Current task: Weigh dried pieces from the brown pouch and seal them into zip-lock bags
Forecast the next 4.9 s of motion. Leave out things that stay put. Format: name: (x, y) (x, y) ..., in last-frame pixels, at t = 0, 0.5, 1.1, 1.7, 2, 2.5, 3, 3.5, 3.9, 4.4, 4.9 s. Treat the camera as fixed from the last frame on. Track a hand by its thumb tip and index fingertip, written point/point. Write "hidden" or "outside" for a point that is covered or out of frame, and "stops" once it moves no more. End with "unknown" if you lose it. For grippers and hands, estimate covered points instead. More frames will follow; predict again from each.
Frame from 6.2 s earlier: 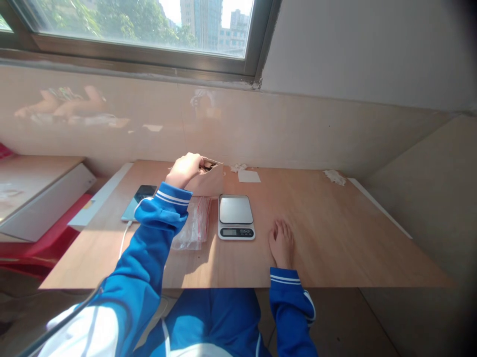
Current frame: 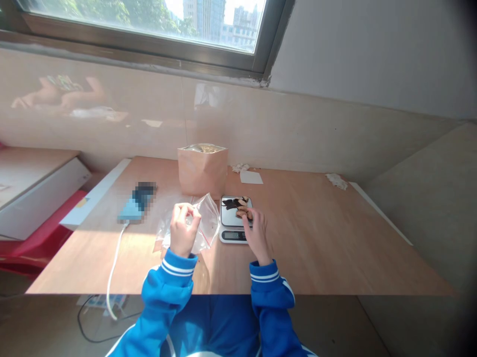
clear zip-lock bag with red seal: (206, 220) (211, 219) (208, 218) (209, 216) (213, 215) (209, 218) (216, 219) (210, 219) (203, 218) (209, 217) (218, 216)
handful of dried pieces: (238, 206) (238, 206) (233, 205) (238, 196) (217, 209) (210, 225) (219, 228) (213, 227) (203, 225) (209, 222) (221, 230)
left hand: (196, 211)/(195, 217) (203, 208)/(204, 213) (191, 204)/(197, 207) (194, 207)/(198, 210) (200, 209)/(204, 212) (194, 209)/(197, 211) (201, 211)/(202, 215) (200, 211)/(199, 215) (186, 209)/(188, 214) (194, 210)/(195, 209) (196, 214)/(202, 205)
right hand: (246, 216)/(245, 211) (255, 214)/(251, 209) (234, 208)/(230, 201) (244, 193)/(241, 192) (225, 196)/(223, 194) (240, 209)/(236, 203) (264, 201)/(264, 181) (233, 203)/(231, 192) (212, 203)/(210, 199) (225, 196)/(222, 187) (226, 223)/(230, 215)

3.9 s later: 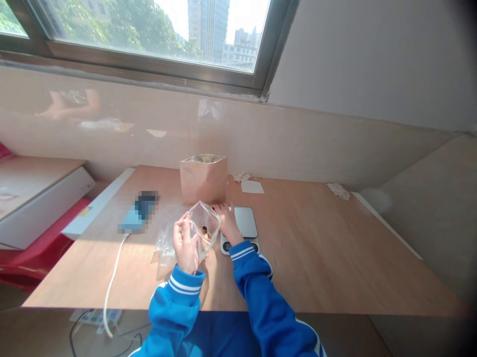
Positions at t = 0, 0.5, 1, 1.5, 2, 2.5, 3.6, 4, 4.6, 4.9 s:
clear zip-lock bag with red seal: (204, 228) (210, 227) (220, 227) (219, 243) (217, 246) (217, 245) (224, 249) (228, 250) (221, 248) (221, 248)
handful of dried pieces: (204, 236) (210, 233) (223, 242) (220, 251) (217, 255) (218, 251) (225, 257) (228, 256) (224, 255) (221, 253)
left hand: (188, 220)/(190, 225) (195, 220)/(197, 219) (197, 224)/(203, 216) (201, 224)/(199, 226) (193, 226)/(192, 231) (186, 228)/(192, 234) (206, 235)/(204, 233) stops
right hand: (213, 212)/(211, 209) (227, 207)/(223, 197) (227, 234)/(231, 226) (237, 237)/(230, 231) (242, 234)/(234, 238) (246, 233)/(241, 232) (249, 234)/(245, 233) (252, 237)/(247, 237) (242, 236)/(240, 230) (237, 235)/(235, 236)

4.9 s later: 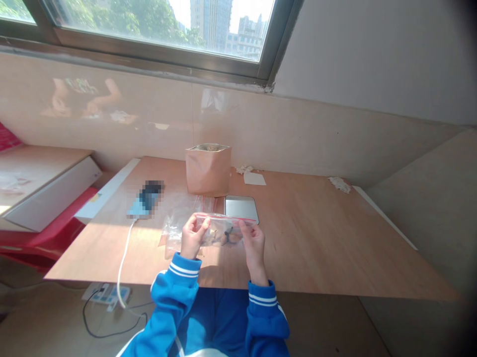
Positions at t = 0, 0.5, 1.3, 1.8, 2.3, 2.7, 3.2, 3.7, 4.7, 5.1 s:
clear zip-lock bag with red seal: (224, 231) (223, 232) (227, 236) (227, 236) (230, 236) (231, 235) (233, 232) (235, 230) (227, 235) (226, 235)
left hand: (210, 219)/(208, 219) (212, 223)/(211, 219) (220, 228)/(222, 226) (218, 225)/(219, 225) (228, 230)/(226, 233) (228, 228)/(226, 231) (226, 224)/(228, 226) (223, 228)/(230, 222) (223, 228)/(221, 231) (214, 226)/(217, 230)
right hand: (240, 220)/(238, 222) (239, 222)/(234, 216) (237, 225)/(231, 223) (234, 226)/(232, 227) (232, 229)/(230, 224) (231, 227)/(230, 230) (235, 221)/(233, 224) (229, 227)/(232, 216) (228, 229)/(227, 235) (230, 230)/(231, 235)

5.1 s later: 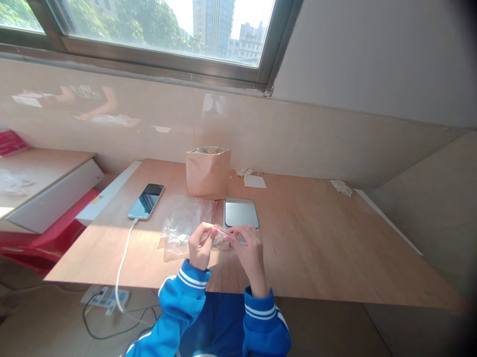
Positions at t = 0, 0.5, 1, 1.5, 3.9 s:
brown paper pouch: (208, 173) (208, 173) (208, 173) (208, 173) (209, 201)
clear zip-lock bag with red seal: (224, 238) (221, 238) (224, 238) (247, 241) (291, 213)
handful of dried pieces: (223, 244) (218, 243) (221, 243) (246, 244) (289, 214)
left hand: (213, 229)/(216, 233) (203, 224)/(207, 230) (203, 224)/(207, 229) (223, 231)/(226, 236) (199, 205)/(193, 187)
right hand: (229, 234)/(230, 238) (240, 235)/(237, 238) (245, 237)/(247, 232) (273, 231)/(265, 234) (213, 220)/(200, 212)

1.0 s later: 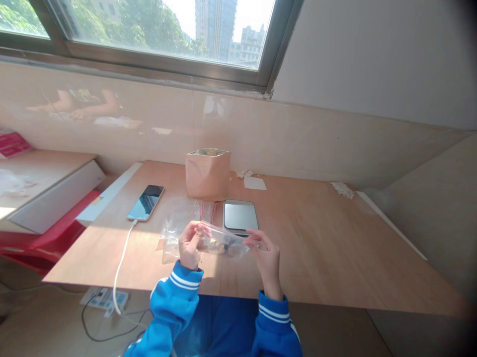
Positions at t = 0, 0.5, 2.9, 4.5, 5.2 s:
brown paper pouch: (208, 175) (208, 175) (208, 202) (210, 202) (210, 197)
clear zip-lock bag with red seal: (222, 241) (246, 244) (290, 215) stops
handful of dried pieces: (219, 246) (244, 247) (288, 217) stops
left hand: (202, 226)/(206, 231) (221, 233)/(225, 238) (199, 207)/(192, 188) (192, 204)/(192, 190) unknown
right hand: (244, 239)/(246, 234) (272, 234)/(264, 237) (211, 223)/(199, 214) (210, 215)/(204, 216) (247, 209)/(249, 211)

